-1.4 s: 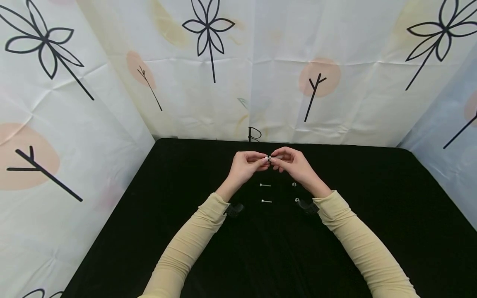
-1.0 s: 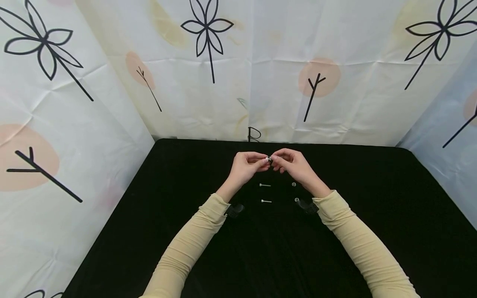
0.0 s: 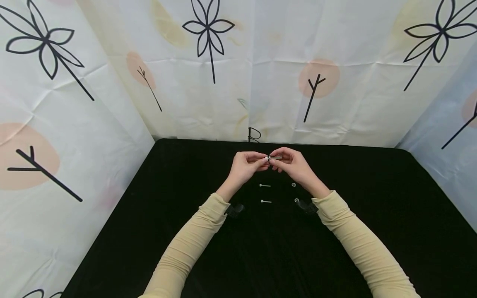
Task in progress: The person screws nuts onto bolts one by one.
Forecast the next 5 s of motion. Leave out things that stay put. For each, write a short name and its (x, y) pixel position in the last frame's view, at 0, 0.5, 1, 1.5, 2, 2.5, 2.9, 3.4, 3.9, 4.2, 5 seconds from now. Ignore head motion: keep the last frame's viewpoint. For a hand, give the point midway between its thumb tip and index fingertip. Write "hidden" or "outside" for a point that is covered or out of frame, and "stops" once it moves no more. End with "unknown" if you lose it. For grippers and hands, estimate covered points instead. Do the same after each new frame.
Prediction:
long silver bolt: (274, 158) (275, 158) (276, 158) (275, 159) (274, 160) (275, 158) (274, 159) (274, 159) (275, 161) (274, 164) (274, 169)
silver hex nut: (269, 158) (270, 158) (270, 158) (270, 159) (269, 160) (269, 158) (269, 158) (269, 159) (271, 161) (270, 164) (270, 168)
right hand: (270, 159) (271, 159) (271, 159) (270, 160) (270, 160) (269, 160) (268, 160) (270, 160) (280, 161) (279, 164) (280, 169)

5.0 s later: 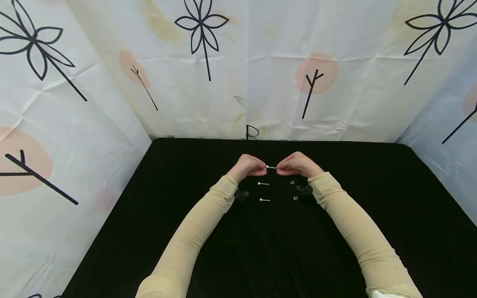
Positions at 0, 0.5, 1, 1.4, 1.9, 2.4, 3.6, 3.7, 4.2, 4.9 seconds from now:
medium silver bolt: (263, 184) (263, 184) (263, 184) (263, 184) (263, 184) (264, 184) (270, 164) stops
silver hex nut: (293, 182) (293, 182) (293, 182) (293, 182) (291, 183) (293, 182) (277, 163) stops
left hand: (265, 166) (260, 166) (259, 176) (259, 183) (259, 183) (260, 183) (265, 165) stops
right hand: (278, 167) (290, 166) (297, 176) (293, 183) (291, 186) (294, 182) (278, 163) stops

